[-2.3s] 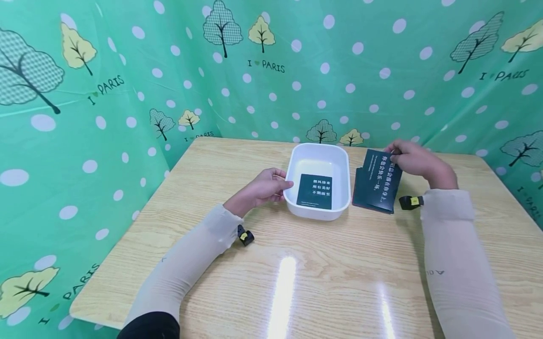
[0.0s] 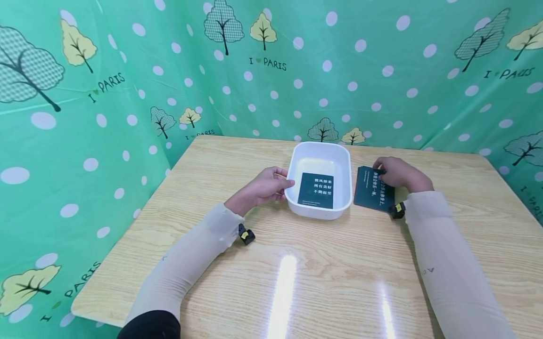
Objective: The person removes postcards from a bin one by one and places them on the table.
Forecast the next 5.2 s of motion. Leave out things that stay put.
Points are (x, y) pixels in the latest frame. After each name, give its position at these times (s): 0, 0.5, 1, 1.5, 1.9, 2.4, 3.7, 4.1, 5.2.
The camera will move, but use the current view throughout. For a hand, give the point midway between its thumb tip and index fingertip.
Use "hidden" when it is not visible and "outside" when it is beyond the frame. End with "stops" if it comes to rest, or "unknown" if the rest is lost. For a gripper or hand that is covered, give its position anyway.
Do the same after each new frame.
right hand: (377, 173) (377, 171) (357, 154) (333, 157) (323, 165) (318, 177) (316, 185) (316, 183) (320, 162)

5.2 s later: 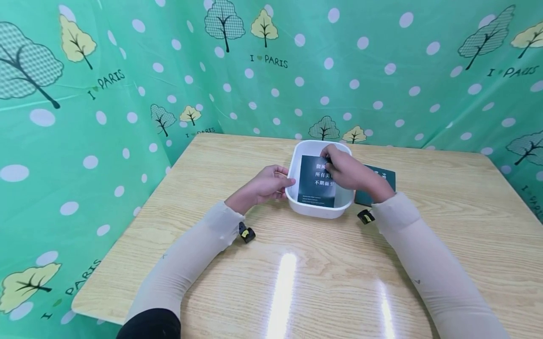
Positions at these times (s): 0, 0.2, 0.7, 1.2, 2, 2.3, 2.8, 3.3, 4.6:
dark green postcard with three short lines of white text: (317, 182) (318, 178) (328, 165) (344, 147) (378, 138) (387, 145) (385, 166) (382, 176) (378, 185)
right hand: (322, 161) (324, 156) (338, 141) (360, 125) (402, 111) (408, 118) (399, 138) (392, 151) (378, 172)

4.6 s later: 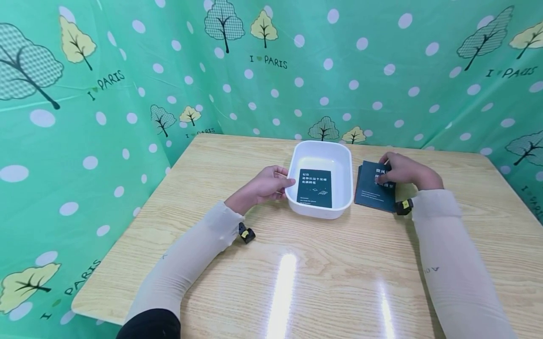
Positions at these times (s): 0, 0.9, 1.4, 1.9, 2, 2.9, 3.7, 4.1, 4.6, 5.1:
dark green postcard with white text and small drawing: (315, 187) (315, 187) (315, 187) (315, 187) (315, 187) (315, 188) (317, 187) (318, 185) (317, 183) (321, 176)
right hand: (377, 172) (374, 172) (362, 155) (340, 153) (335, 152) (310, 176) (312, 180) (312, 178) (312, 169) (319, 154)

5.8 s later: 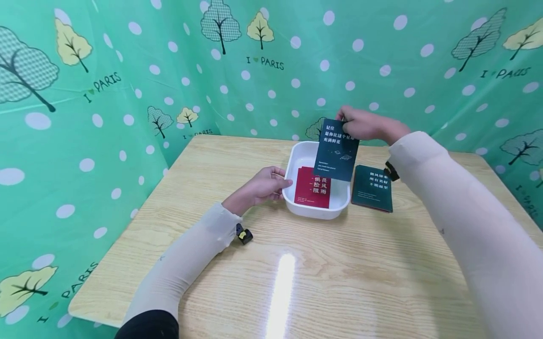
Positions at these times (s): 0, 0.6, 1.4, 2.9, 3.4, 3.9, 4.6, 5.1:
dark green postcard with white text and small drawing: (337, 150) (365, 150) (382, 177) (371, 189) (370, 189) (358, 194) stops
right hand: (340, 124) (369, 124) (386, 153) (368, 174) (369, 175) (362, 159) (328, 151) (316, 169)

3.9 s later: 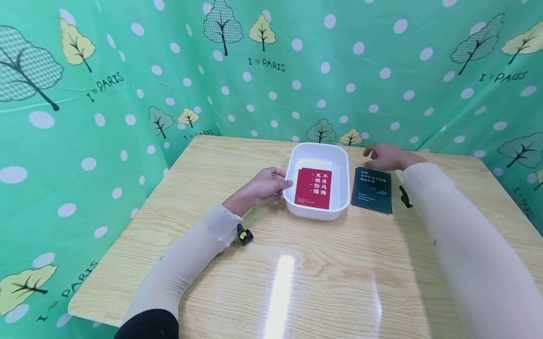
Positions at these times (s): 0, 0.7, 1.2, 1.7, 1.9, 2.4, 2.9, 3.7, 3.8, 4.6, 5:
red postcard with white vertical text: (313, 188) (313, 188) (313, 188) (313, 188) (313, 189) (314, 189) (316, 185) (318, 180) (319, 178) (325, 158) (335, 150)
right hand: (362, 160) (329, 152) (316, 170) (314, 180) (314, 181) (314, 182) (317, 176) (318, 158) (319, 156) (326, 134) (339, 124)

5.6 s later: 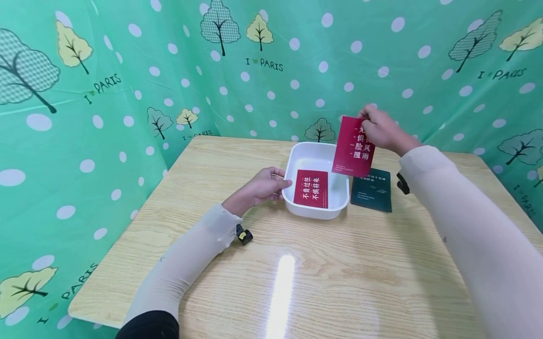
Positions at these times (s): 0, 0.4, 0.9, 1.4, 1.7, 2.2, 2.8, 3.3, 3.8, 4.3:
red postcard with white vertical text: (354, 147) (367, 151) (379, 161) (377, 175) (374, 183) (373, 187) stops
right hand: (360, 118) (373, 124) (386, 134) (381, 149) (373, 161) (370, 173) (370, 174) (367, 169) (352, 149) (334, 148)

